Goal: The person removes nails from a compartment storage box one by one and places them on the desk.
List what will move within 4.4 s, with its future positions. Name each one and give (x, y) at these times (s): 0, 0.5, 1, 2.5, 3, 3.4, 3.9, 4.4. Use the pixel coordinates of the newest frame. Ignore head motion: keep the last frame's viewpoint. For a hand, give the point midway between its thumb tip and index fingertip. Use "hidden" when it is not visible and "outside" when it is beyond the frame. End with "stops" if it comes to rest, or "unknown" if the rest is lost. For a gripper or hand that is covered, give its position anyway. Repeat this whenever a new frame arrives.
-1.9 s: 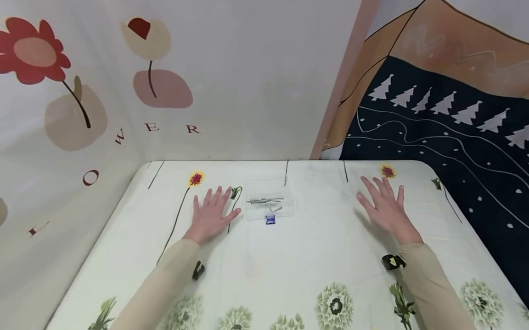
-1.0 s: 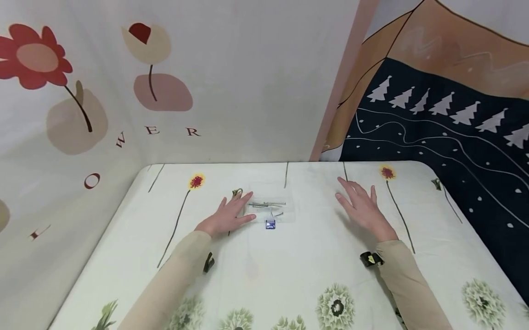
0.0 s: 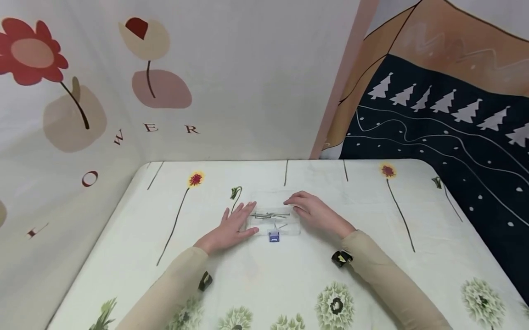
long metal nail: hidden hidden hidden hidden hidden (282, 213) (288, 200) (298, 200)
right hand: (283, 207) (270, 218) (270, 224) (270, 224) (270, 223) (270, 215) (277, 202) (287, 202)

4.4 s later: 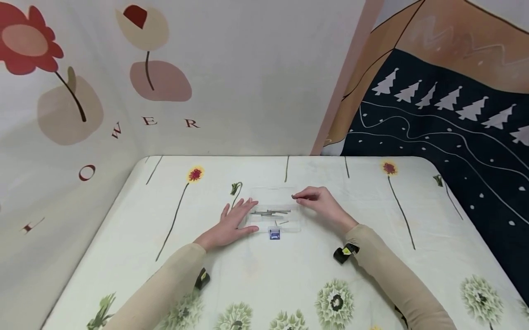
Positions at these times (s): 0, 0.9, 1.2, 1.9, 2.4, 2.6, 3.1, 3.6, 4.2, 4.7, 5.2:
long metal nail: (299, 197) (330, 194) (338, 194) (341, 196) stops
right hand: (288, 199) (321, 195) (329, 195) (335, 192) (338, 192) (332, 197) (319, 207) (313, 210) (295, 214) (278, 214) (269, 218)

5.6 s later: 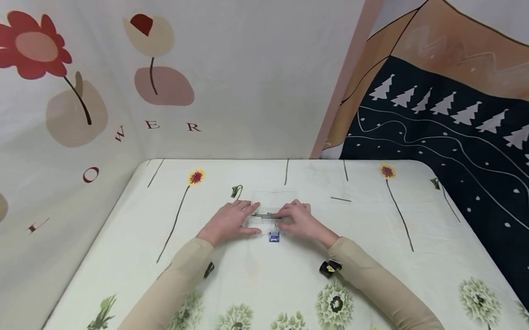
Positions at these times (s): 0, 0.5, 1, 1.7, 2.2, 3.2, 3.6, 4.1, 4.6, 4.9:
long metal nail: hidden hidden hidden hidden hidden (283, 212) (296, 210) (312, 207) (333, 204) (337, 202)
right hand: (268, 222) (267, 223) (267, 223) (268, 221) (267, 222) (276, 213) (292, 210) (308, 206) (329, 203) (335, 202)

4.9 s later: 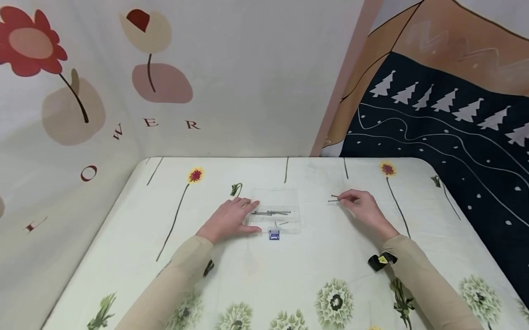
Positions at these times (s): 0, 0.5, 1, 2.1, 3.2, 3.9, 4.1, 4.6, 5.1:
long metal nail: (336, 201) (345, 200) (348, 199) (349, 201) stops
right hand: (334, 200) (344, 198) (344, 199) (343, 195) (305, 213) (287, 215) (284, 214) (273, 216) (265, 220)

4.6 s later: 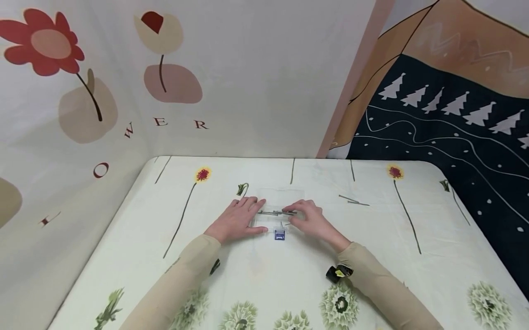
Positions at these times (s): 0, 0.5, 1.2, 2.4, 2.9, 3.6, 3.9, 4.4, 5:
right hand: (279, 216) (271, 220) (267, 222) (264, 221) (264, 223) (261, 222) stops

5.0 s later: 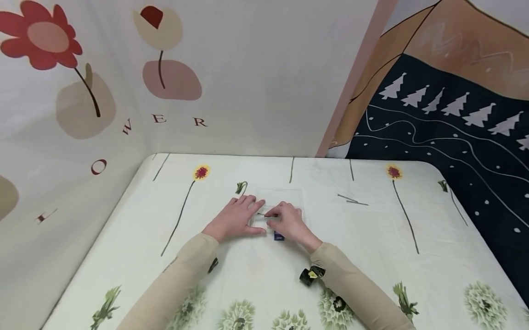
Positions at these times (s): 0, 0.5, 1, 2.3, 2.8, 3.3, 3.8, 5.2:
small metal nail: hidden (265, 215) (268, 213) (308, 197) (324, 200) (339, 200) (347, 199) hidden
right hand: (259, 221) (260, 218) (260, 214) (301, 197) (317, 201) (333, 200) (342, 198) (322, 199)

